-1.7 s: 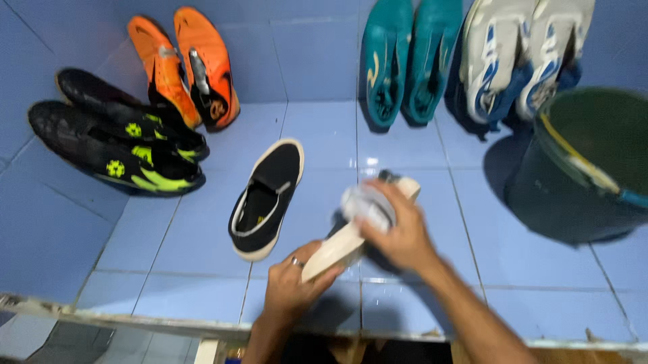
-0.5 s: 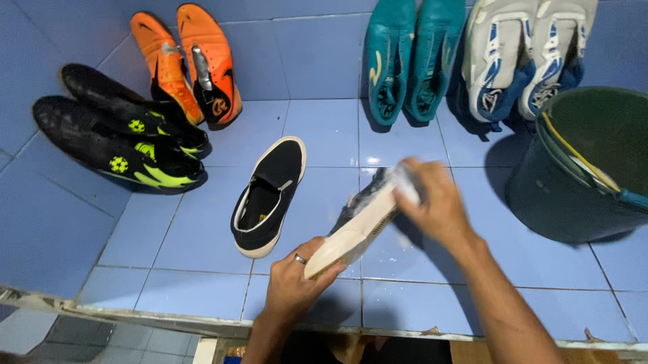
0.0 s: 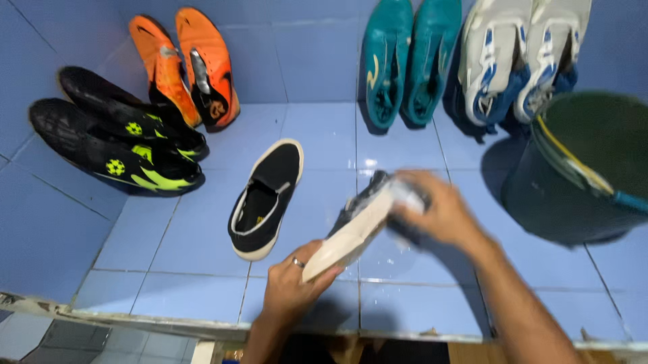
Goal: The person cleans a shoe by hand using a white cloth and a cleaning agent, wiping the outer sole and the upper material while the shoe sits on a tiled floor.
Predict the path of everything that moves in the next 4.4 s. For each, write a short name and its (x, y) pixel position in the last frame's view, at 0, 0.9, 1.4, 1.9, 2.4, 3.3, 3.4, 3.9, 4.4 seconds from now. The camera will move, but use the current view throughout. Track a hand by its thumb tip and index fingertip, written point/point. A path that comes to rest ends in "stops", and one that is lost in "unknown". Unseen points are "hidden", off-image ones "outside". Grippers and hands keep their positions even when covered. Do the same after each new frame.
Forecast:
black slip-on sneaker with white sole: (359, 223) (363, 222) (358, 222) (355, 226) (349, 232) (367, 220) (364, 217) (367, 217) (370, 218)
white scrub brush: (407, 195) (427, 175) (410, 190) (396, 204) (369, 218) (353, 261) (361, 248) (363, 276) (375, 278)
left hand: (339, 276)/(323, 250) (338, 277)/(323, 250) (338, 277)/(322, 249) (339, 277)/(322, 251) (340, 275)/(323, 250) (337, 277)/(331, 249) (341, 277)/(332, 249) (348, 272)/(339, 248) (360, 263)/(347, 242)
right hand: (400, 207)/(402, 174) (411, 193)/(409, 166) (395, 210)/(399, 178) (378, 226)/(390, 191) (358, 244)/(359, 205) (343, 274)/(355, 240) (353, 265)/(364, 226) (361, 281)/(369, 249) (374, 285)/(386, 243)

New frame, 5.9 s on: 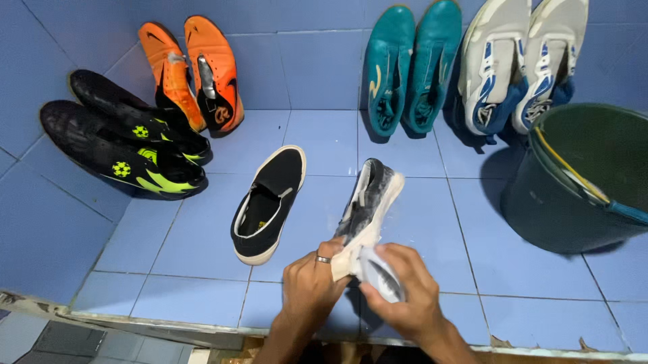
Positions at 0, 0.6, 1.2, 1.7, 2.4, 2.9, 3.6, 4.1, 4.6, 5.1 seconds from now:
black slip-on sneaker with white sole: (367, 217) (365, 218) (369, 209) (356, 234) (378, 221) (369, 227) (368, 227) (363, 229) stops
white scrub brush: (379, 274) (392, 257) (405, 255) (412, 244) (442, 251) (414, 254) (444, 263) (452, 250) (458, 241) (447, 262)
left hand: (351, 263)/(343, 245) (355, 266)/(346, 247) (362, 262)/(357, 240) (377, 312)/(367, 257) (369, 224)/(386, 214) (360, 234)/(370, 227) (344, 241)/(357, 234) (340, 243)/(355, 233) (335, 242)/(347, 231) (336, 241)/(340, 235)
right hand: (372, 278)/(389, 247) (378, 268)/(395, 236) (382, 278)/(401, 245) (397, 258)/(405, 221) (436, 259)/(468, 228) (410, 261)/(436, 230) (421, 274)/(455, 240) (421, 266)/(455, 238) (430, 260)/(466, 226) (431, 279)/(463, 235)

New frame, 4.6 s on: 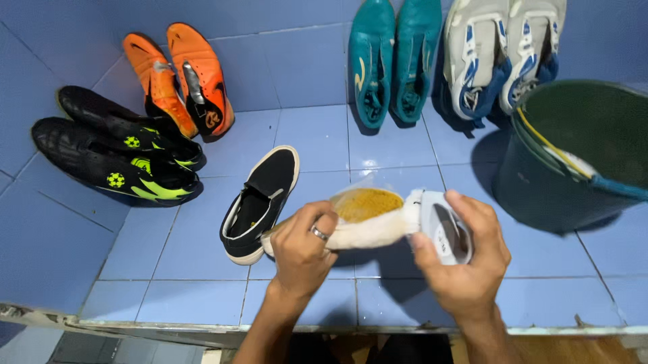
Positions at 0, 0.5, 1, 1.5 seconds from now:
white scrub brush: (441, 226) (430, 247) (436, 250) (412, 253)
right hand: (416, 247)/(448, 211) (415, 265)/(445, 220) (419, 262)/(451, 215) (406, 260)/(439, 219)

